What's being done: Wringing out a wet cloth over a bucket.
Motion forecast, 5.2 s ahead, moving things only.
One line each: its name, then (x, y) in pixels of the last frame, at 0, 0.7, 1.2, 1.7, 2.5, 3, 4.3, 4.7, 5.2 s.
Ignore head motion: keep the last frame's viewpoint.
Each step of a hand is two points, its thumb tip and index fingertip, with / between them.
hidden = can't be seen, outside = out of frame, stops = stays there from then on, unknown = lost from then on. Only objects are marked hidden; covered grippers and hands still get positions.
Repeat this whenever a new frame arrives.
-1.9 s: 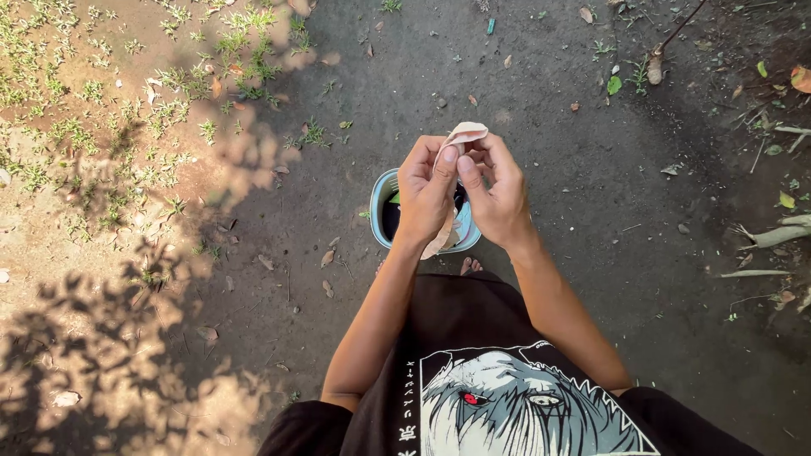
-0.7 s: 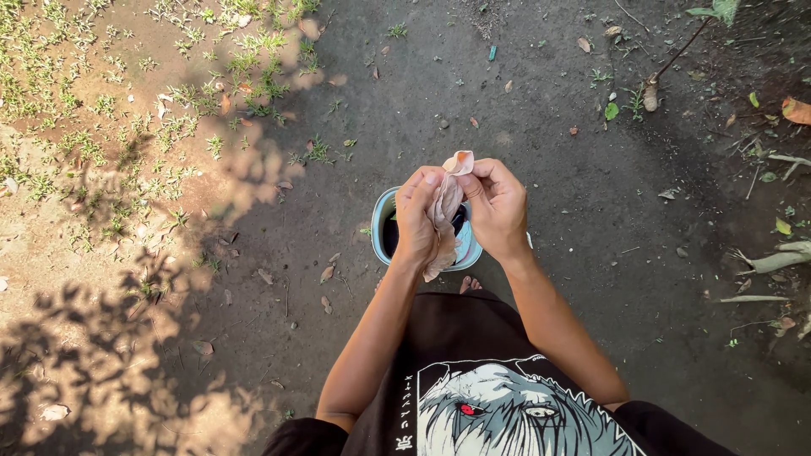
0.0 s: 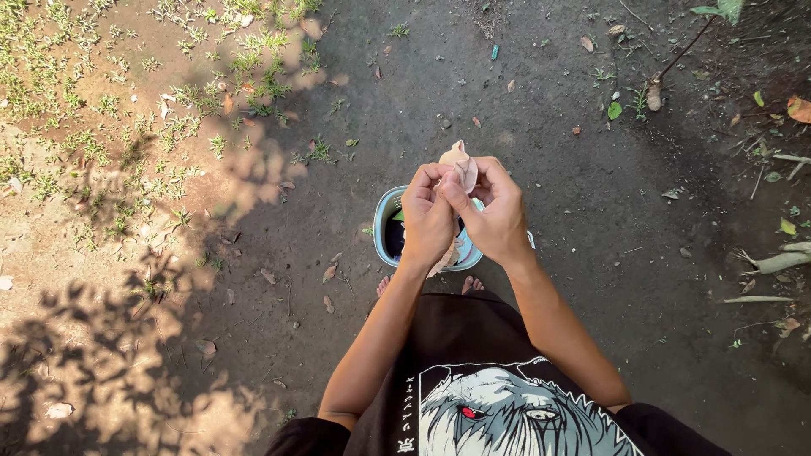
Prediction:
pale pink cloth: (456, 203) (464, 214) (479, 224) (541, 211) (478, 200) (450, 219) (465, 202) (429, 206) (451, 212)
left hand: (451, 169)/(456, 177) (456, 180)/(468, 182) (475, 215)/(479, 206) (452, 211)/(455, 209) (447, 200)/(443, 206) (464, 205)/(453, 208) (395, 232)/(379, 244) (429, 199)/(433, 187) (468, 188)/(450, 156)
right hand: (448, 182)/(459, 174) (487, 171)/(473, 176) (508, 173)/(491, 190) (664, 162)/(671, 162) (579, 153)/(573, 148) (455, 226)/(450, 159) (561, 148)/(561, 150) (503, 180)/(502, 167) (503, 212)/(481, 175)

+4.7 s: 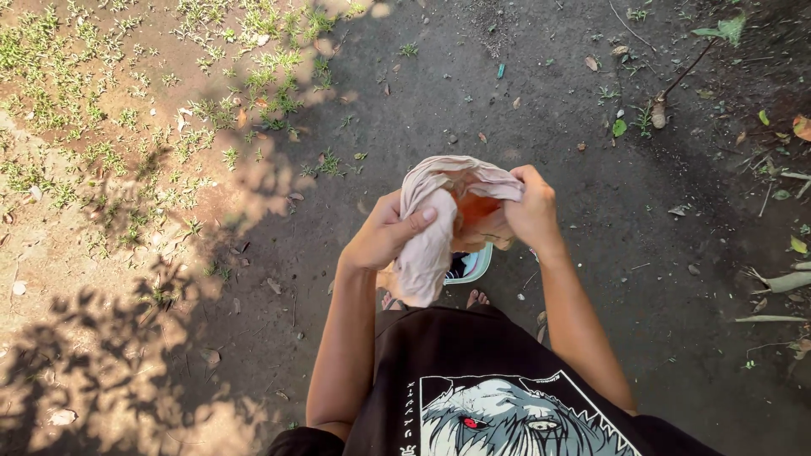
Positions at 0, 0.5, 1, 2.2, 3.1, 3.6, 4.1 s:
pale pink cloth: (437, 218) (458, 224) (446, 207) (459, 230) (467, 234) (452, 220) (442, 201)
left hand: (436, 211)/(440, 199) (475, 200)/(458, 169) (443, 179)/(431, 164) (447, 203)/(447, 206) (458, 189)/(466, 201) (448, 199)/(460, 203) (451, 181)/(467, 181)
right hand: (510, 194)/(509, 182) (509, 224)/(488, 189) (487, 221)/(473, 191) (473, 229)/(462, 169) (498, 191)/(486, 206) (490, 209)/(481, 173) (436, 246)/(446, 234)

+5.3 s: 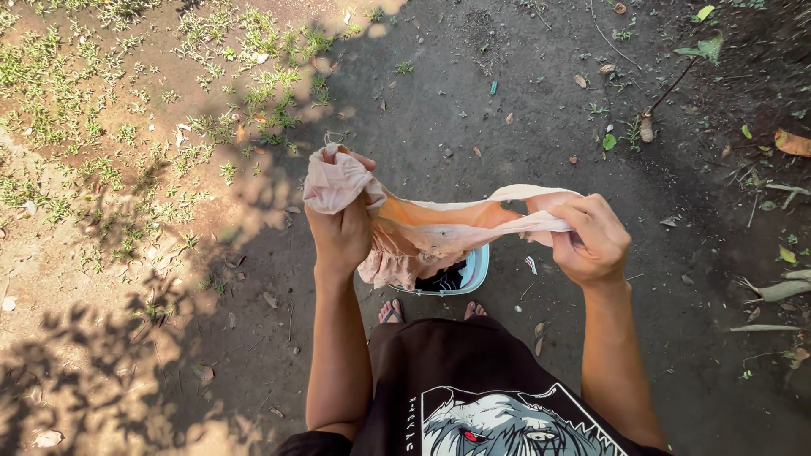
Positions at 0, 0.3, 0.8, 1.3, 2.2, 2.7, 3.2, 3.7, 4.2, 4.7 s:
pale pink cloth: (412, 231) (448, 227) (465, 231) (462, 229) (497, 207) (484, 207) (465, 230) (466, 239) (467, 240) (479, 223)
left hand: (350, 169)/(369, 174) (422, 198)/(429, 187) (477, 198)/(491, 151) (480, 278)/(496, 221) (478, 271)/(480, 250) (459, 244)/(456, 232) (455, 246)/(448, 235) (467, 253)/(458, 241) (462, 259)/(457, 237) (469, 263)/(468, 230)
right hand: (554, 209)/(549, 214) (518, 205)/(504, 221) (471, 212)/(482, 222) (473, 206)/(481, 225) (545, 126)/(561, 152) (562, 173)/(588, 139) (481, 276)/(479, 189) (467, 265)/(465, 183) (496, 230)/(475, 218) (491, 205)/(491, 188)

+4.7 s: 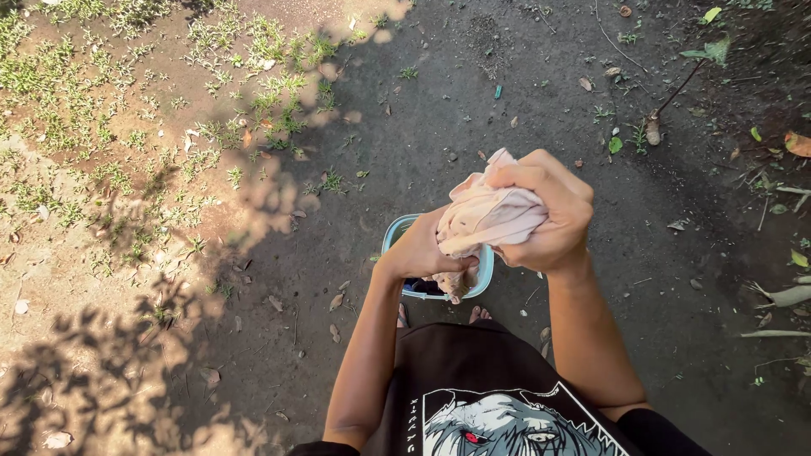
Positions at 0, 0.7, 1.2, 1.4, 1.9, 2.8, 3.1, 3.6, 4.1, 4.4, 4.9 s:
pale pink cloth: (482, 224) (538, 191) (473, 191) (452, 205) (454, 228) (455, 218) (476, 235) (473, 237) (465, 238) (468, 244) (479, 245)
left hand: (473, 265)/(472, 232) (454, 276)/(441, 263) (431, 223)/(431, 207) (455, 220)/(451, 200) (470, 218)/(487, 182) (462, 218)/(450, 215) (492, 243)/(485, 244) (474, 223)/(466, 226) (474, 279)/(476, 209) (473, 286)/(483, 249) (492, 255)/(511, 209)
right hand: (492, 205)/(491, 188) (646, 139)/(653, 110) (582, 191)/(611, 154) (528, 219)/(538, 194) (471, 236)/(474, 236) (477, 259)/(485, 167) (475, 277)/(476, 159) (462, 233)/(471, 174) (441, 240)/(453, 198) (442, 245)/(457, 199) (469, 236)/(492, 191)

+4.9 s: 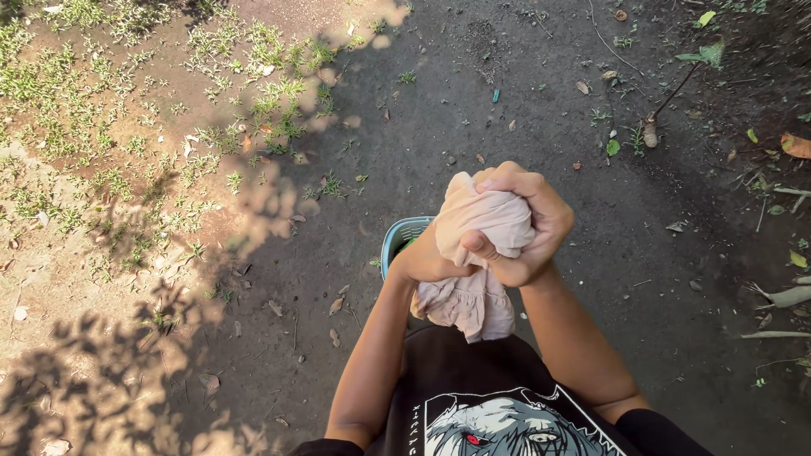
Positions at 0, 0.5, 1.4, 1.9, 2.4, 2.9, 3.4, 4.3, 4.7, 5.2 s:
pale pink cloth: (475, 247) (464, 217) (445, 229) (445, 223) (463, 234) (465, 247) (466, 256) (454, 222) (460, 222) (464, 220)
left hand: (489, 257)/(507, 211) (450, 222)/(436, 200) (446, 202)/(455, 190) (439, 185)/(450, 178) (456, 231)/(460, 211) (462, 259)/(468, 246) (476, 272)/(478, 262) (449, 218)/(450, 194) (457, 208)/(459, 194) (459, 208)/(462, 192)
right hand: (465, 238)/(488, 194) (513, 235)/(519, 225) (458, 289)/(434, 237) (483, 315)/(461, 270) (513, 261)/(503, 247) (526, 216)/(504, 214) (482, 200)/(479, 182) (488, 235)/(472, 199) (475, 264)/(475, 240) (473, 265)/(476, 237)

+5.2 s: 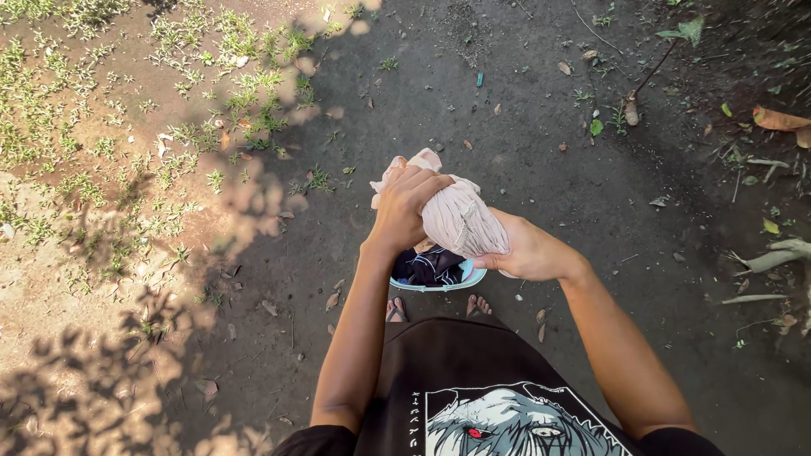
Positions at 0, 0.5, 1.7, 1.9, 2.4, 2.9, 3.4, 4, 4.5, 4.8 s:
pale pink cloth: (456, 215) (453, 226) (463, 237) (453, 226) (448, 203) (459, 208) (453, 213) (464, 230) (464, 224) (459, 204)
left hand: (450, 203)/(453, 187) (444, 230)/(454, 205) (475, 256)/(473, 242) (463, 240)/(464, 225) (449, 195)/(451, 176) (464, 194)/(465, 183) (457, 206)/(455, 186) (468, 235)/(465, 225) (469, 232)/(466, 216) (449, 213)/(467, 189)
right hand: (468, 261)/(470, 232) (486, 249)/(488, 224) (500, 205)/(492, 195) (504, 218)/(489, 191) (478, 222)/(482, 233) (469, 259)/(475, 243) (472, 250)/(480, 226) (509, 222)/(493, 198) (504, 221)/(495, 202) (494, 225)/(493, 207)

